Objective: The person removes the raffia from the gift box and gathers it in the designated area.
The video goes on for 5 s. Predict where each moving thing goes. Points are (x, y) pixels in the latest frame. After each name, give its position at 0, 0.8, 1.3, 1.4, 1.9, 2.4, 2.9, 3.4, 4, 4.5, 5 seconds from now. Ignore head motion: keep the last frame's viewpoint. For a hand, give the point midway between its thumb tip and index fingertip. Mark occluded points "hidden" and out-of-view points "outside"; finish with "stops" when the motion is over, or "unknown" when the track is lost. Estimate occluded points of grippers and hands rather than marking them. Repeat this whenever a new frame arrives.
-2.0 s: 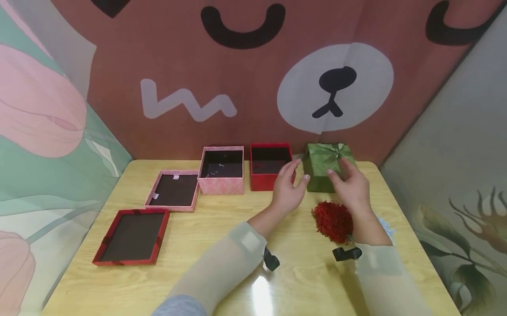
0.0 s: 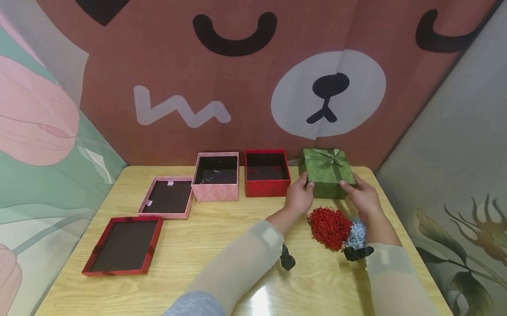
green gift box lid with bow: (327, 165) (330, 163) (332, 157) (330, 156) (324, 153) (310, 155) (293, 160) (279, 168) (265, 182) (258, 198) (260, 211)
green gift box base: (327, 190) (329, 190) (329, 186) (327, 185) (321, 184) (307, 189) (289, 196) (273, 206) (258, 221) (250, 238) (252, 250)
left hand: (311, 176) (313, 173) (312, 167) (309, 165) (301, 164) (287, 166) (268, 174) (254, 183) (238, 197) (232, 215) (236, 229)
right hand: (351, 175) (355, 173) (358, 169) (356, 168) (352, 166) (338, 170) (320, 176) (305, 182) (291, 197) (285, 213) (285, 224)

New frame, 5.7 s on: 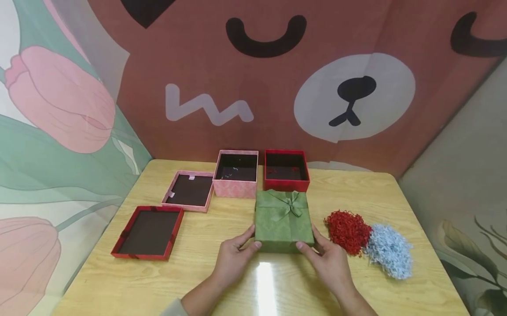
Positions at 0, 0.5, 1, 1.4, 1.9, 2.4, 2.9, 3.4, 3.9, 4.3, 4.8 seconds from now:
green gift box lid with bow: (284, 218) (285, 218) (285, 213) (284, 209) (280, 205) (274, 205) (257, 212) (238, 215) (225, 217) (217, 221) (213, 225)
green gift box base: (282, 247) (281, 229) stops
left hand: (260, 234) (261, 234) (261, 230) (258, 226) (252, 223) (242, 218) (229, 215) (208, 217) (199, 228) (192, 234) (190, 238)
right hand: (307, 234) (309, 233) (312, 230) (311, 227) (307, 223) (304, 217) (291, 220) (269, 227) (253, 233) (244, 235) (240, 239)

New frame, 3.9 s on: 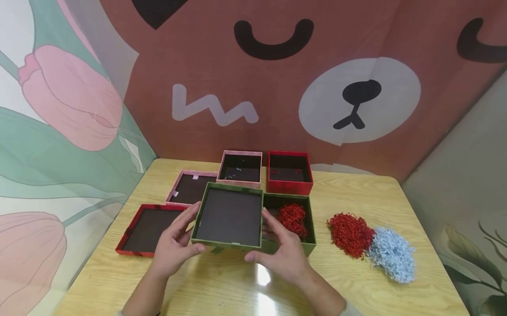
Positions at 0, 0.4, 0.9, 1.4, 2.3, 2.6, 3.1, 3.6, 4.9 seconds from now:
green gift box lid with bow: (229, 216) (221, 220) (216, 224) (216, 230) (211, 236) stops
left hand: (203, 227) (197, 232) (194, 237) (197, 242) (191, 248) (191, 248) (189, 242) (206, 235) (260, 223)
right hand: (257, 233) (247, 234) (243, 238) (244, 240) (238, 248) (238, 247) (239, 247) (247, 250) (282, 220)

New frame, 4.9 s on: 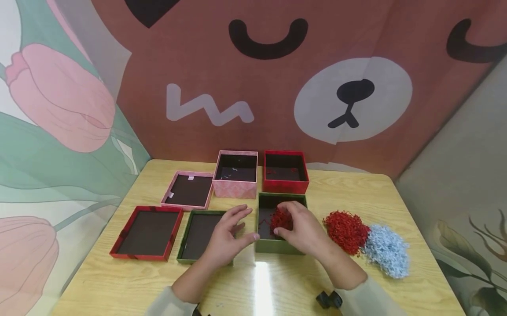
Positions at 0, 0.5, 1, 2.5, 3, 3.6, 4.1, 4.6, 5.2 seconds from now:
clump of red raffia: (282, 220) (279, 219) (276, 220) (282, 214) (290, 207) (318, 195) (341, 194) (350, 198) (351, 205)
left hand: (258, 223) (270, 227) stops
right hand: (279, 219) (277, 216) (275, 218) (281, 207) (291, 200) (322, 187) (344, 183) (355, 187) (358, 195)

